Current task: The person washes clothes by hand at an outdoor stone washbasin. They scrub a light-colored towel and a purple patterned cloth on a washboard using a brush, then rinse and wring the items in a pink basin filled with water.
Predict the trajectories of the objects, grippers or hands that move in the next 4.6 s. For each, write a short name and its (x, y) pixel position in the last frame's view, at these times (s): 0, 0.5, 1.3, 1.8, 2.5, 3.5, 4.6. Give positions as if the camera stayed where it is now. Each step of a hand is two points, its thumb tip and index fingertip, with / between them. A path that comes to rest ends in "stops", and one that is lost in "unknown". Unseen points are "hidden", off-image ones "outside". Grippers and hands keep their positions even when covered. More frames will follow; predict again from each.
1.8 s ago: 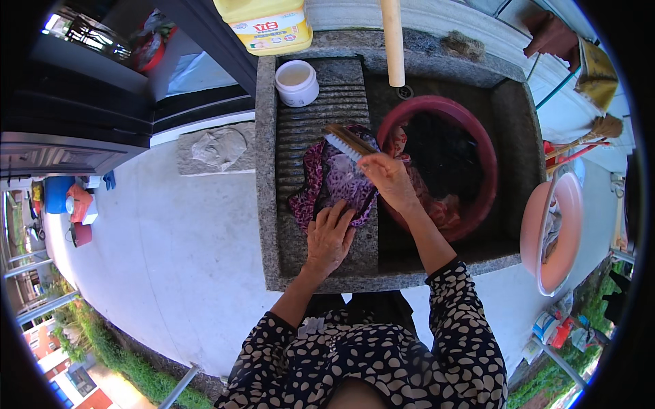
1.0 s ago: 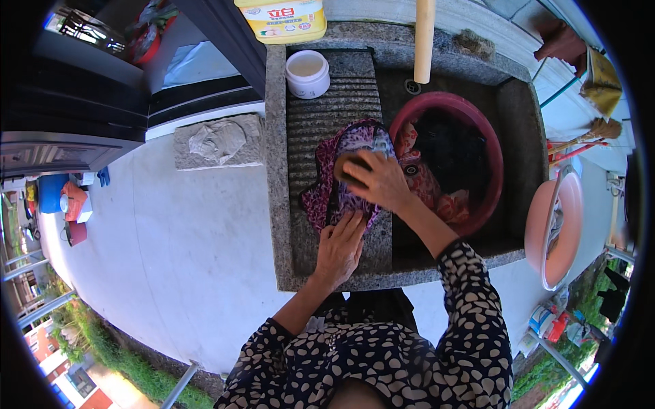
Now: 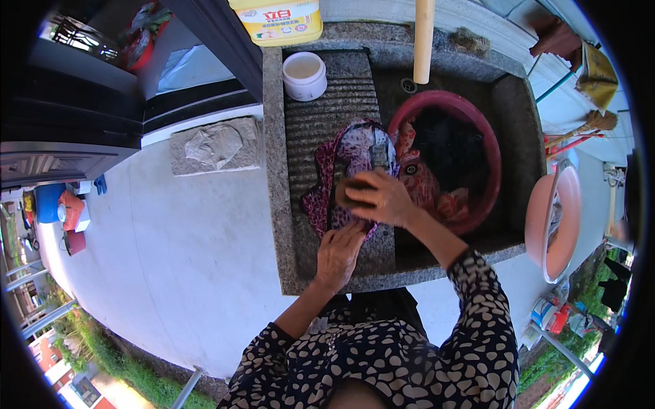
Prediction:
wooden scrub brush: (356, 194) (356, 192) (364, 124) (340, 132) (332, 163) (362, 129) (341, 208)
left hand: (361, 239)/(363, 233) (360, 241)/(359, 232) (365, 253)/(362, 235) (360, 261)/(353, 233) (359, 260)/(352, 231) (326, 255)/(327, 248) (341, 242)/(342, 238)
right hand: (356, 213)/(349, 195) (355, 207)/(350, 188) (355, 139)/(358, 120) (332, 154)/(331, 135) (329, 183)/(326, 163) (353, 144)/(355, 125) (344, 207)/(340, 188)

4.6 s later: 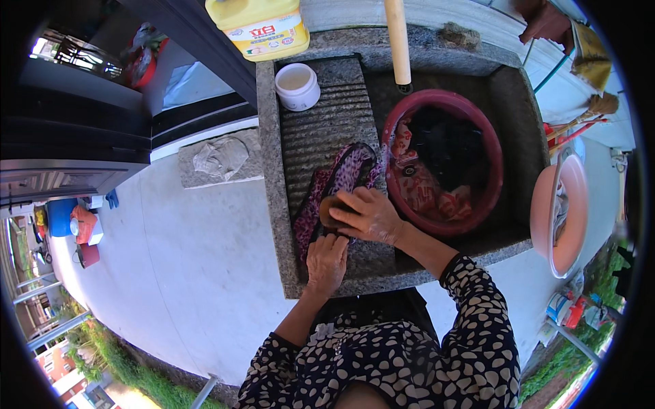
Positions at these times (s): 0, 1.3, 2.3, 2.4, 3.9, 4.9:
wooden scrub brush: (341, 213) (356, 132) (416, 139) (417, 139) (360, 197) (355, 150)
purple leopard-print cloth: (339, 194) (338, 198) (345, 194) (346, 194) (342, 203) (339, 219)
left hand: (343, 246)/(343, 242) (351, 249)/(347, 245) (342, 238)/(336, 230) (342, 238)/(335, 230) (360, 250)/(365, 224) (356, 195)/(359, 177)
right hand: (344, 211)/(339, 193) (347, 148)/(349, 129) (409, 138)/(405, 131) (412, 138)/(408, 131) (359, 197)/(353, 180) (439, 165)/(431, 167)

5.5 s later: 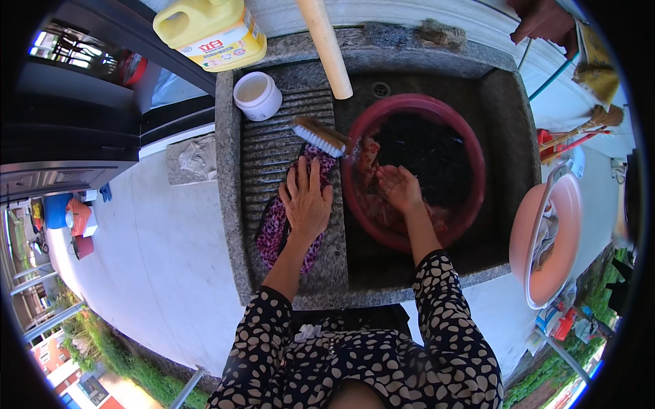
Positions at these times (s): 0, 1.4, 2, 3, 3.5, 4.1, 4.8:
wooden scrub brush: (320, 136) (296, 221) (310, 189) (314, 151) (351, 141) (334, 122) (305, 200)
purple leopard-print cloth: (294, 215) (301, 206) (302, 206) (305, 211) (314, 196) (316, 188) (317, 188)
left hand: (327, 188)/(315, 161) (318, 259)/(318, 238) (320, 259)/(321, 235) (310, 249)/(279, 221) (312, 257)/(309, 242) (316, 239)/(316, 215) (311, 257)/(308, 233)
right hand: (399, 165)/(387, 167) (295, 225)/(282, 202) (301, 202)/(290, 180) (300, 161)/(311, 130) (337, 138)/(344, 113) (320, 136)/(324, 112) (301, 215)/(291, 190)

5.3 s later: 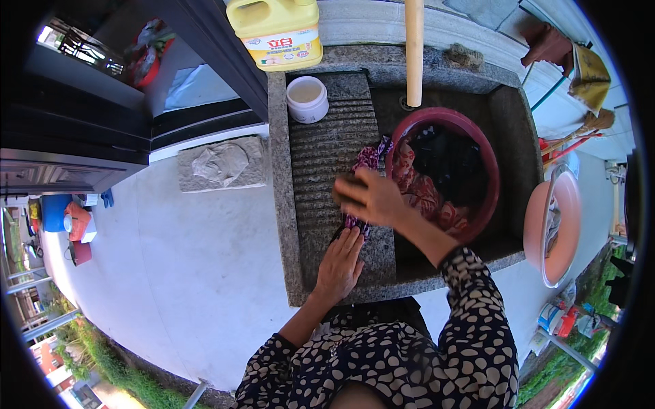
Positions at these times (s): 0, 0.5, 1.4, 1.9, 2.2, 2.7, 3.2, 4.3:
wooden scrub brush: (352, 190) (367, 157) (327, 133) stops
purple leopard-print cloth: (361, 191) (359, 197) (361, 198) (345, 203) (352, 200) hidden hidden (344, 200)
left hand: (359, 264)/(361, 237) (359, 264)/(362, 236) (351, 240)/(352, 231) (311, 209)/(317, 207) (319, 205)/(324, 206) (327, 194)/(341, 190) (340, 183)/(349, 186) (322, 185)/(348, 188)
right hand: (349, 202)/(341, 178) (354, 175)/(355, 150) (353, 175)/(342, 158) (362, 184)/(365, 174) (376, 178)/(377, 175) (323, 208)/(338, 212) (345, 182)/(357, 198) (355, 196)/(359, 196)

